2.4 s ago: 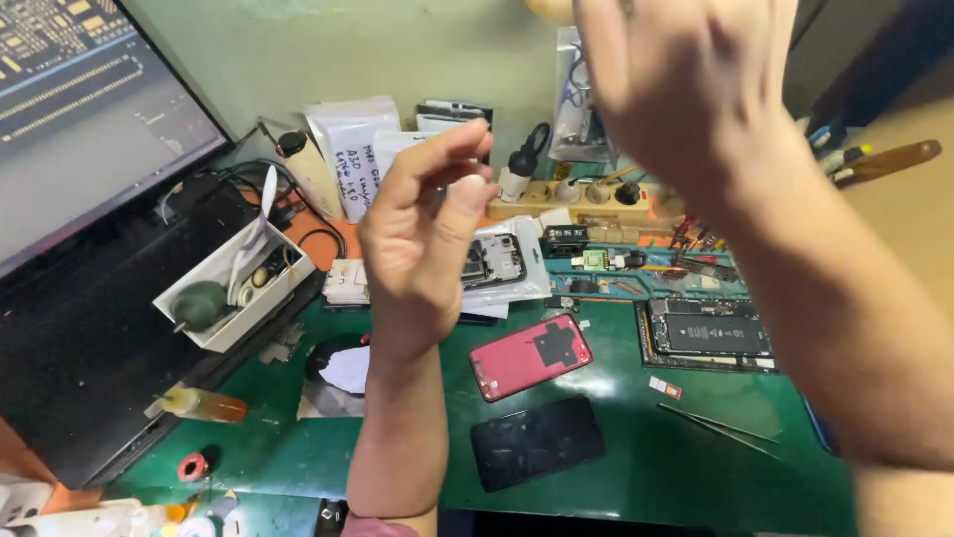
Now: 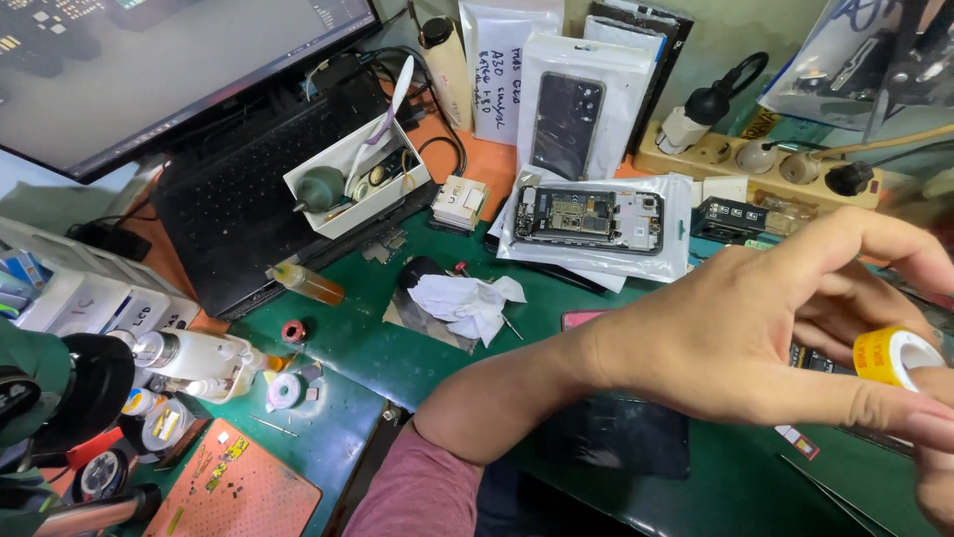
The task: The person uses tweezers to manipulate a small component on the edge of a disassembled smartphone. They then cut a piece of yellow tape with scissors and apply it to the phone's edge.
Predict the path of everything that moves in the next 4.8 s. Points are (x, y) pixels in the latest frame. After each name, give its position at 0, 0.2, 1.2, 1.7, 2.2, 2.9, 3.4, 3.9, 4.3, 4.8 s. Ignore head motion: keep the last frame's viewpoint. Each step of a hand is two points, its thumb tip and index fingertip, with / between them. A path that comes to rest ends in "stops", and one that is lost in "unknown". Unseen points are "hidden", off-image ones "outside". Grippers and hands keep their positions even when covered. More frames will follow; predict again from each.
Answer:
yellow tape roll: hidden (906, 397) (927, 311) (934, 307) (941, 313) (928, 312) (909, 296) (912, 305) (907, 307) (897, 292)
left hand: (911, 426)/(936, 290) (901, 402)/outside (932, 306)/(928, 288) (912, 275)/(914, 274) (921, 284)/(926, 278) (932, 291)/(913, 279) (924, 304)/(904, 260) (884, 250)/(902, 273) (904, 271)/(877, 239) (928, 322)/(897, 259)

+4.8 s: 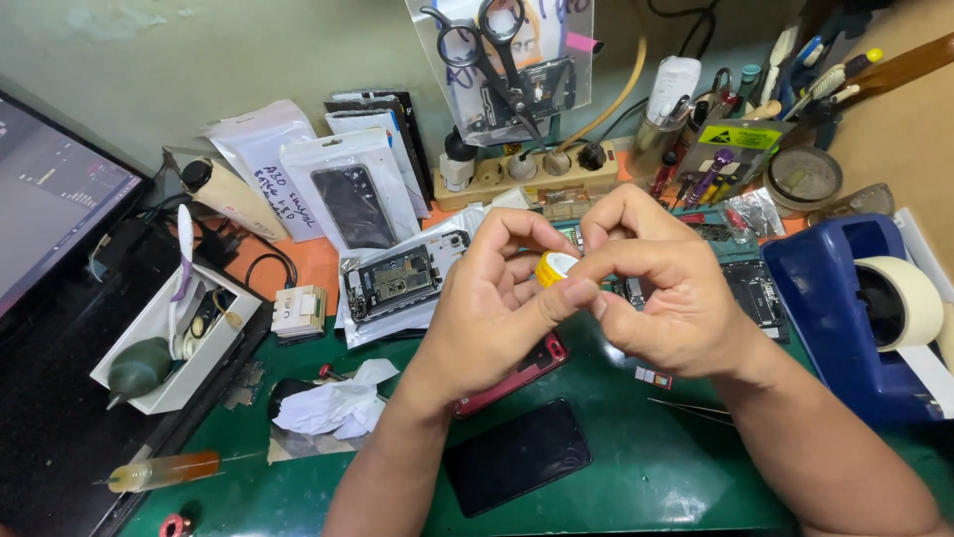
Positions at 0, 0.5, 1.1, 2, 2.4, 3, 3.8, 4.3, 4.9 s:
yellow tape roll: (563, 273) (576, 282) (592, 283) (591, 287) (576, 276) (585, 281) (583, 285) (580, 282) (589, 279)
left hand: (584, 290)/(556, 247) (552, 262)/(552, 238) (568, 261)/(563, 260) (556, 287)/(570, 266) (577, 292)/(558, 254) (550, 252)/(576, 251) (546, 260)/(564, 261) (570, 280)/(543, 239) (556, 262)/(571, 255)
right hand: (586, 300)/(564, 291) (596, 299)/(572, 283) (600, 295)/(583, 296) (626, 304)/(587, 298) (595, 297)/(568, 291) (607, 301)/(580, 288) (614, 310)/(580, 291) (599, 306)/(572, 292) (614, 291)/(585, 290)

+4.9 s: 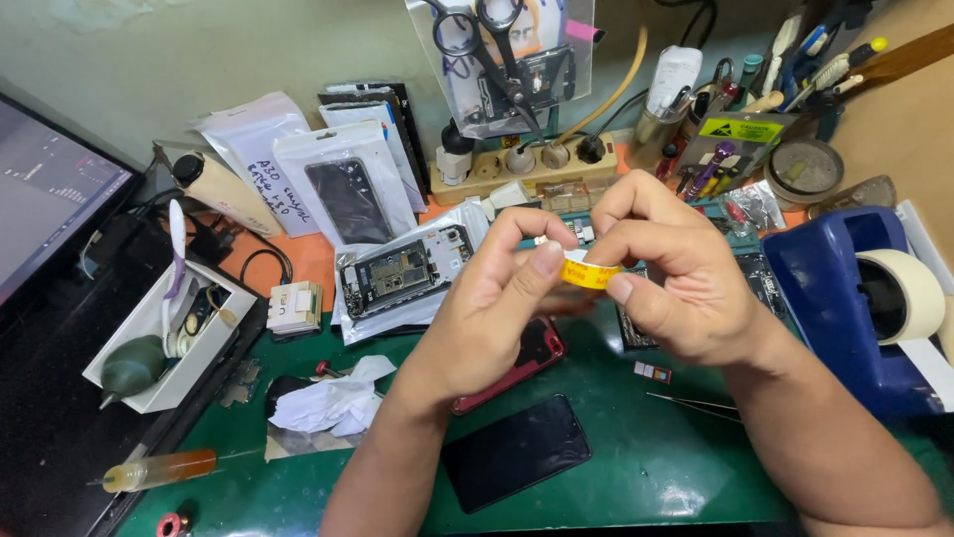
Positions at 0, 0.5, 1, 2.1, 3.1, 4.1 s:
yellow tape roll: (587, 270) (585, 278) (560, 280) (564, 308) (578, 323) (554, 280)
left hand: (554, 253)/(569, 246) (558, 292)/(558, 271) (564, 295)/(568, 275) (547, 331)/(567, 308) (549, 351)/(576, 326) (541, 303)/(552, 275)
right hand: (613, 281)/(583, 281) (608, 278)/(588, 249) (588, 292)/(570, 260) (596, 311)/(579, 286) (608, 330)/(591, 303) (578, 280)/(559, 261)

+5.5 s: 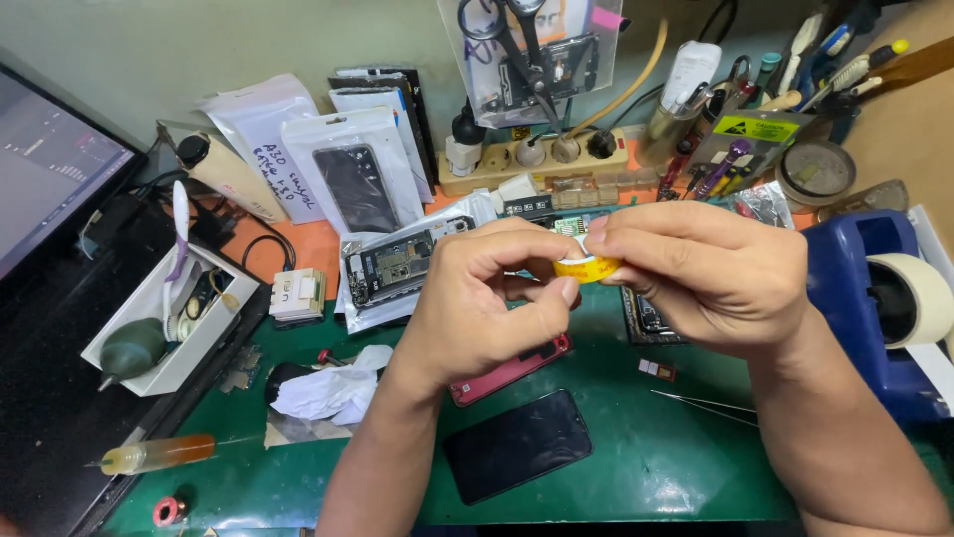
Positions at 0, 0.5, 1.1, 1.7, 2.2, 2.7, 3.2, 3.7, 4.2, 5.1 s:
yellow tape roll: (587, 267) (589, 267) (599, 268) (594, 277) (508, 257) (369, 274) (442, 393) (501, 463) (489, 457) (435, 412)
black-handled scissors: (519, 48) (519, 48) (519, 48) (519, 48) (519, 48) (520, 53) (682, 432) (657, 468) (640, 463) (721, 394)
left hand: (568, 290)/(582, 264) (558, 273)/(582, 263) (563, 272)/(571, 233) (569, 282)/(571, 261) (479, 245)/(492, 240) (323, 247)/(354, 236) (431, 362)/(436, 364) (478, 450)/(487, 446) (467, 457)/(472, 450) (415, 409)/(421, 397)
right hand: (618, 269)/(602, 243) (620, 272)/(604, 241) (618, 258)/(598, 237) (610, 256)/(585, 242) (595, 186)/(601, 159) (515, 93)/(540, 59) (692, 502)/(663, 402) (726, 488)/(648, 481) (705, 492)/(670, 448) (779, 405)/(737, 359)

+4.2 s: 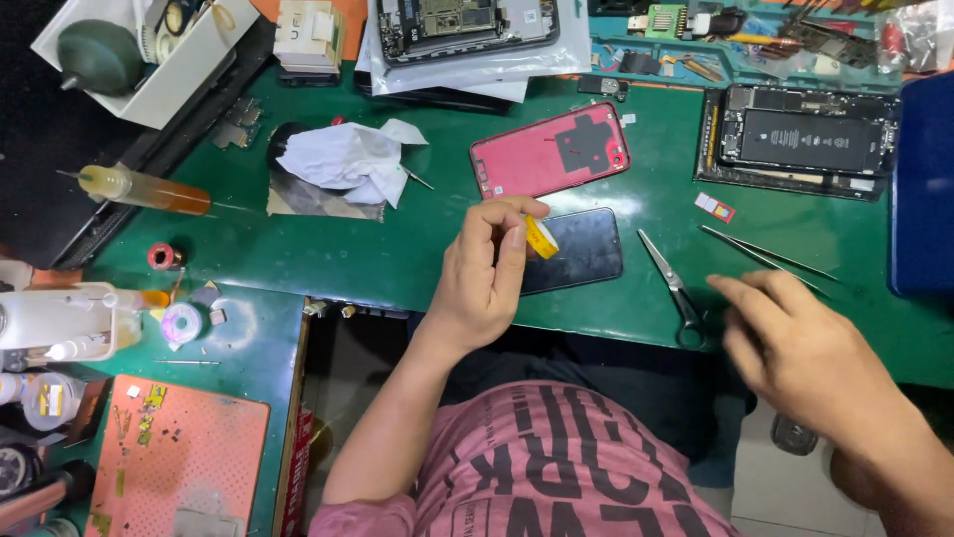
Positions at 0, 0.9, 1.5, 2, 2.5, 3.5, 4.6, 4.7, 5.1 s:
yellow tape roll: (540, 237) (512, 183) (575, 193) (565, 208) (528, 209) hidden hidden (415, 210) (422, 219)
black-handled scissors: (675, 289) (774, 244) (642, 135) (627, 148) (618, 213) (632, 241) (691, 265) (682, 268) (677, 265)
small piece of translucent tape: hidden hidden hidden hidden hidden hidden (493, 238) (508, 241) (542, 253)
left hand: (515, 232)/(519, 229) (473, 155)/(479, 148) (567, 167)/(568, 161) (553, 174)/(555, 165) (525, 176)/(524, 167) (568, 195)/(562, 198) (474, 223)/(481, 219) (489, 232)/(495, 230) (526, 246)/(535, 244)
right hand: (737, 324)/(715, 278) (834, 262)/(809, 210) (594, 213)/(614, 143) (583, 223)/(607, 173) (641, 293)/(631, 239) (660, 304)/(701, 264) (726, 311)/(748, 292) (725, 311)/(744, 292) (719, 297)/(724, 300)

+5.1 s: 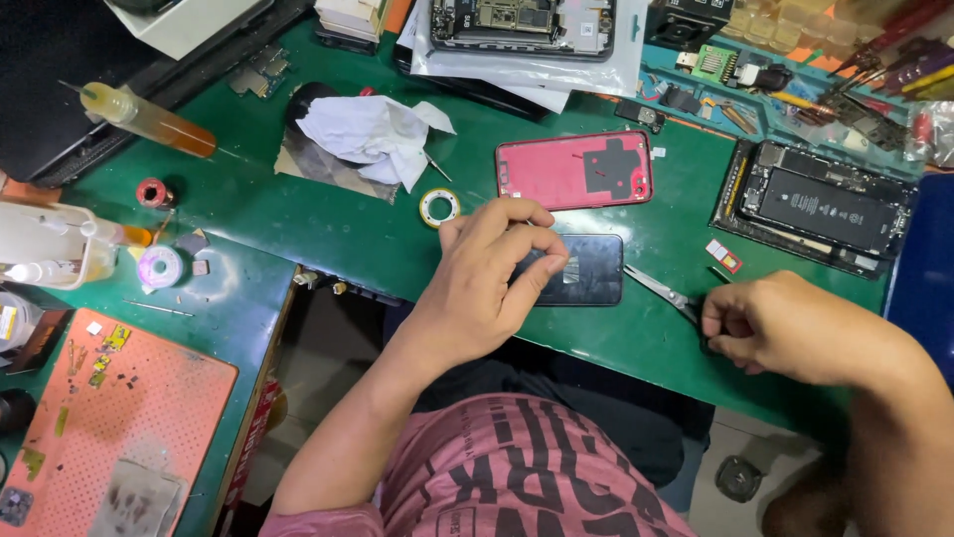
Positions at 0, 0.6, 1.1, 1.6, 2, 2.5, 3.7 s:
black-handled scissors: (686, 306) (712, 296) (748, 283) (748, 283) (748, 283) (748, 283) hidden
black smartphone: (574, 272) (574, 272) (583, 266) (589, 259) (615, 261) (569, 261) (541, 306)
small piece of translucent tape: (568, 270) (625, 280) (704, 207) (655, 250) (644, 265) (583, 256) (536, 284)
left hand: (554, 259)/(562, 259) (614, 282)/(616, 278) (589, 306)/(593, 225) (593, 284)/(570, 199) (636, 291)/(585, 209) (604, 291)/(512, 179) (534, 315)/(521, 293)
right hand: (720, 345)/(724, 349) (634, 287)/(635, 282) (733, 205)/(736, 207) (682, 264)/(686, 244) (678, 274)/(674, 260) (611, 324)/(632, 266) (572, 293)/(560, 281)

